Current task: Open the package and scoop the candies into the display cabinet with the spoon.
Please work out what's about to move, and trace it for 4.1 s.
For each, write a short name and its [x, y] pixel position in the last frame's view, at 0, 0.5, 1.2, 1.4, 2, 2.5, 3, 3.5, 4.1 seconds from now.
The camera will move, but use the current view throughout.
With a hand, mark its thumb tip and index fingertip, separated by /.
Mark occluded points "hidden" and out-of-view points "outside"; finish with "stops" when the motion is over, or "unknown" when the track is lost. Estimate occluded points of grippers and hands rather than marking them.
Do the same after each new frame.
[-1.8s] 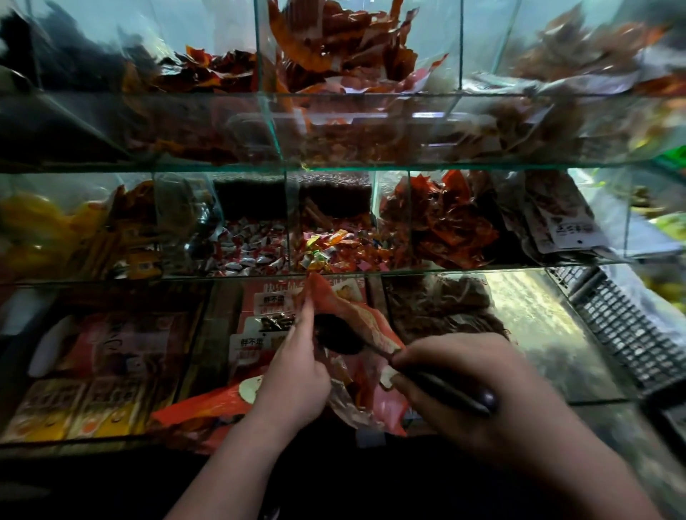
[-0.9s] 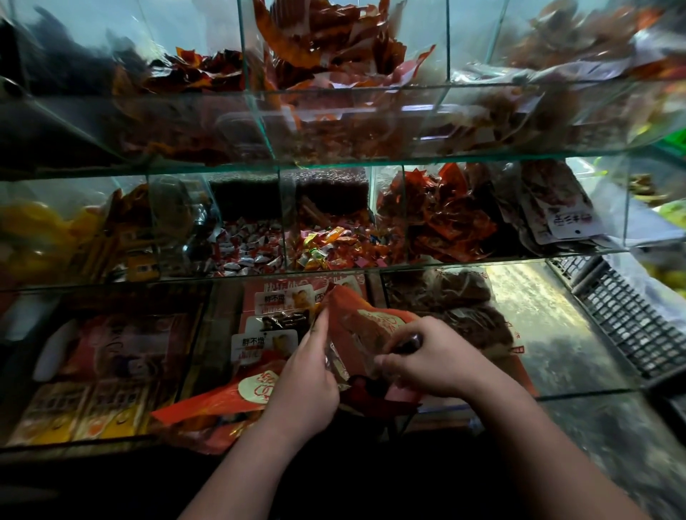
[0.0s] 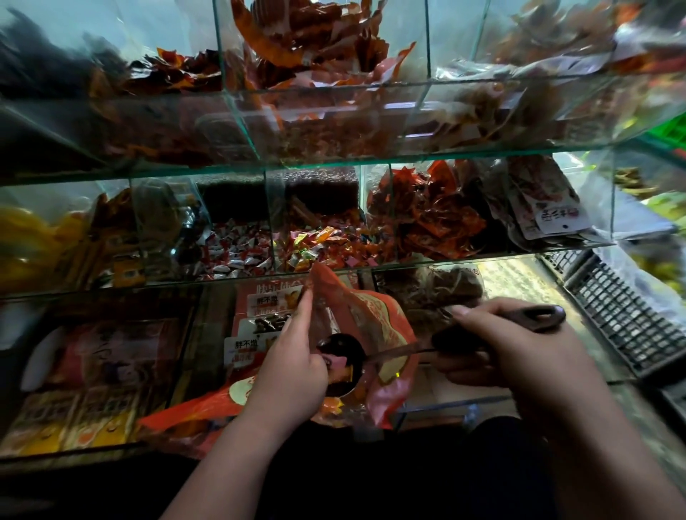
black-handled metal ladle: [434, 343] [457, 325] [437, 192] [367, 227] [413, 338] [367, 357] [384, 357] [441, 341] [415, 345]
red candy bag with gold heart: [362, 338] [346, 337] [336, 321] [336, 321] [336, 331] [360, 336] [354, 341] [365, 342] [373, 348]
scoop of pink and orange candies: [337, 368] [334, 318] hidden hidden hidden hidden hidden hidden hidden
scoop of orange wrapped candies: hidden hidden hidden hidden hidden hidden hidden [335, 366] [362, 353]
left hand: [313, 347]/[309, 281] [312, 319]/[287, 296] [330, 191]/[309, 166] [320, 206]/[309, 184] [300, 348]/[290, 303] [326, 370]/[330, 300] [326, 375]/[329, 310] [313, 361]/[313, 295] [335, 371]/[337, 301]
right hand: [452, 313]/[459, 335] [494, 297]/[487, 317] [477, 152]/[458, 177] [367, 237]/[369, 233] [421, 360]/[417, 343] [364, 365]/[368, 356] [365, 356]/[379, 365] [458, 313]/[455, 330] [411, 335]/[418, 341]

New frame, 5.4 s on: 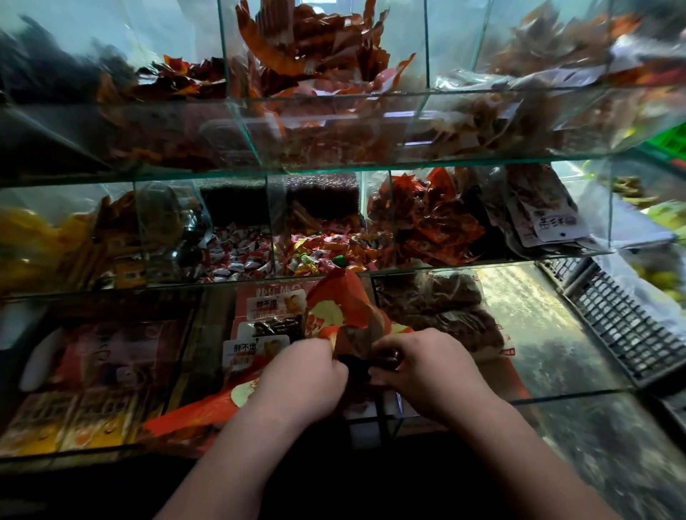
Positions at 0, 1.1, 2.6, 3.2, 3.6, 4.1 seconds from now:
black-handled metal ladle: [377, 360] [539, 267] [454, 329] [442, 275] [394, 237] [455, 262]
red candy bag with gold heart: [345, 327] [451, 324] [284, 344] [301, 335] stops
scoop of orange wrapped candies: hidden hidden [322, 321] [326, 261] [316, 229] hidden
left hand: [337, 357]/[327, 372] [472, 181]/[457, 216] [302, 287]/[305, 289] [307, 256]/[290, 237] [331, 246]/[310, 235] [361, 282]/[336, 233]
right hand: [366, 364]/[367, 337] [465, 258]/[495, 301] [533, 309]/[524, 337] [517, 262]/[506, 287] [443, 220]/[429, 242] [548, 251]/[524, 273]

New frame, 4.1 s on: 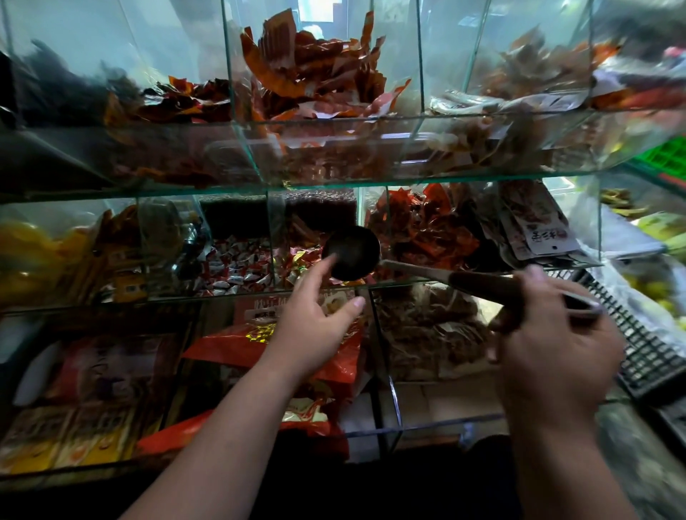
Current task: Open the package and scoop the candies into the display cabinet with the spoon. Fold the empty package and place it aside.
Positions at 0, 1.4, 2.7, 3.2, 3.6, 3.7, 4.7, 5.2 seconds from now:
black-handled metal ladle: [450, 278] [482, 343] [384, 260] [325, 264] stops
red candy bag with gold heart: [295, 348] [290, 348] [308, 346] [319, 364] [327, 314] [323, 313] [356, 390] [363, 439]
left hand: [360, 296]/[335, 248] [349, 376]/[335, 334] [234, 364]/[248, 350] [221, 357]/[226, 333] [243, 250]/[241, 254] [232, 248]/[235, 252] [252, 362]/[261, 363] [301, 357]/[296, 305]
right hand: [538, 268]/[516, 288] [482, 330]/[494, 341] [376, 246]/[369, 240] [451, 348]/[434, 320] [379, 352]/[391, 303] [394, 328]/[396, 308] [465, 363]/[459, 362] [418, 392]/[428, 336]

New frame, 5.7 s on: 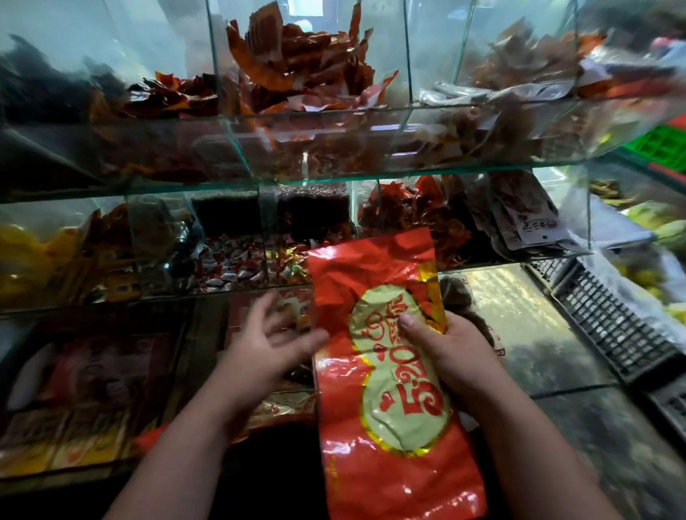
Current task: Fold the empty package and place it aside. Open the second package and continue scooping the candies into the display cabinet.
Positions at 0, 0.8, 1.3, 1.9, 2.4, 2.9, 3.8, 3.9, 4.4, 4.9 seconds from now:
red candy bag with gold heart: [391, 375] [400, 411] [397, 392] [459, 339] [442, 372] [446, 365] stops
red candy bag with gold heart: [273, 413] [273, 413] [273, 413] [273, 413] [273, 413] [273, 413] [258, 402] [266, 388] [300, 380] [298, 379]
left hand: [326, 339]/[288, 290] [324, 345]/[355, 361] [379, 380]/[357, 342] [442, 337]/[419, 289] [424, 370]/[413, 344] [304, 347]/[316, 368] [199, 383]/[200, 397] [201, 367]/[207, 383] [262, 374]/[248, 347] [241, 358]/[253, 358]
right hand: [396, 319]/[392, 321] [440, 381]/[442, 379] [439, 344]/[438, 314] [479, 327]/[496, 304] [447, 355]/[483, 321] [363, 347]/[369, 363] [325, 367]/[314, 374] [329, 339]/[316, 339] [312, 343]/[358, 322] [333, 353]/[347, 304]

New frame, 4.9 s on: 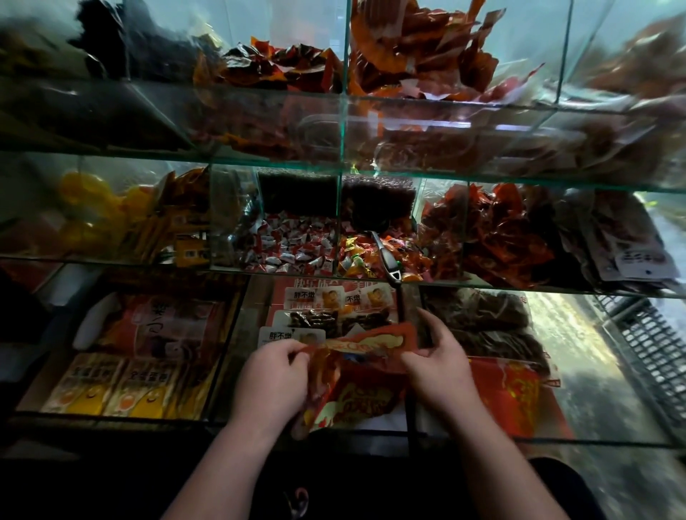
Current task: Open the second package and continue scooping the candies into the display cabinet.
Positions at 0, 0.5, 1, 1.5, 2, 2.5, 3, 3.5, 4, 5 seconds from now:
black-handled metal ladle: [385, 255] [385, 255] [385, 255] [385, 255] [385, 255] [385, 250] [419, 251] [452, 279] [519, 334] [379, 414]
red candy bag with gold heart: [356, 377] [358, 382] [362, 389] [361, 389] [355, 400] [374, 406] [374, 406] [374, 406] [374, 406] [339, 385]
left hand: [304, 346]/[315, 348] [308, 360]/[308, 376] [301, 379]/[294, 396] [312, 364]/[302, 381] [309, 368]/[294, 378] [350, 302]/[351, 307] [408, 239]/[405, 255] [424, 268]/[430, 291] [330, 307]/[305, 300] [295, 383]/[296, 355]
right hand: [396, 358]/[414, 308] [398, 389]/[417, 337] [425, 411]/[423, 350] [413, 368]/[409, 356] [396, 386]/[410, 370] [386, 256]/[396, 255] [445, 257]/[458, 242] [468, 265]/[458, 268] [533, 316]/[504, 321] [361, 415]/[359, 423]

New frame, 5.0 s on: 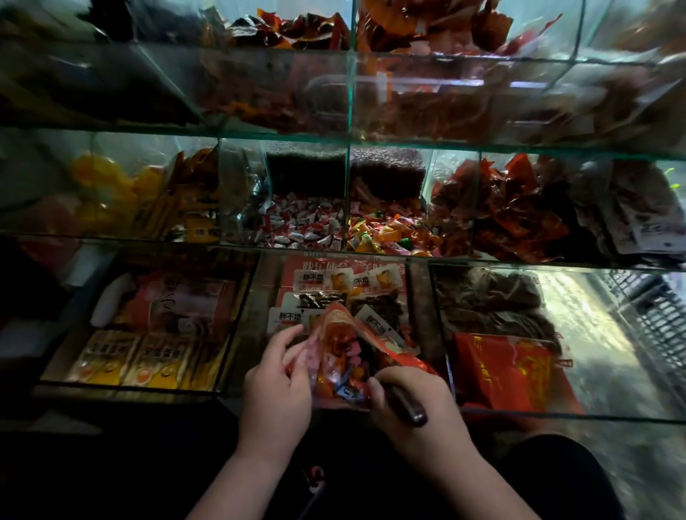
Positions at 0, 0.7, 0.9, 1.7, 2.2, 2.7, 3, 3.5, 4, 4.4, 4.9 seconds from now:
black-handled metal ladle: [388, 384] [399, 393] [392, 383] [388, 407] [406, 368] [424, 366] [445, 372] [451, 374] [455, 376] [507, 373] [579, 369]
red candy bag with gold heart: [348, 356] [351, 357] [348, 357] [350, 354] [356, 358] [366, 362] [363, 368] [365, 376] [363, 377] [384, 384] [384, 384]
scoop of mixed wrapped candies: hidden hidden hidden hidden hidden hidden hidden hidden hidden [387, 362] [421, 342]
left hand: [305, 353]/[305, 325] [296, 353]/[300, 329] [304, 350]/[312, 330] [299, 343]/[307, 328] [304, 347]/[311, 331] [315, 347]/[325, 333] [365, 383]/[347, 353] [355, 353]/[338, 346] [372, 351]/[358, 341] [378, 347]/[346, 315] [387, 323]/[359, 279]
right hand: [370, 382]/[368, 390] [378, 397]/[376, 395] [374, 375]/[375, 380] [363, 412]/[357, 399] [399, 375]/[396, 378] [418, 343]/[412, 354] [453, 343]/[444, 347] [443, 347]/[435, 352] [446, 347]/[437, 351] [499, 326]/[496, 349] [562, 324]/[562, 341]

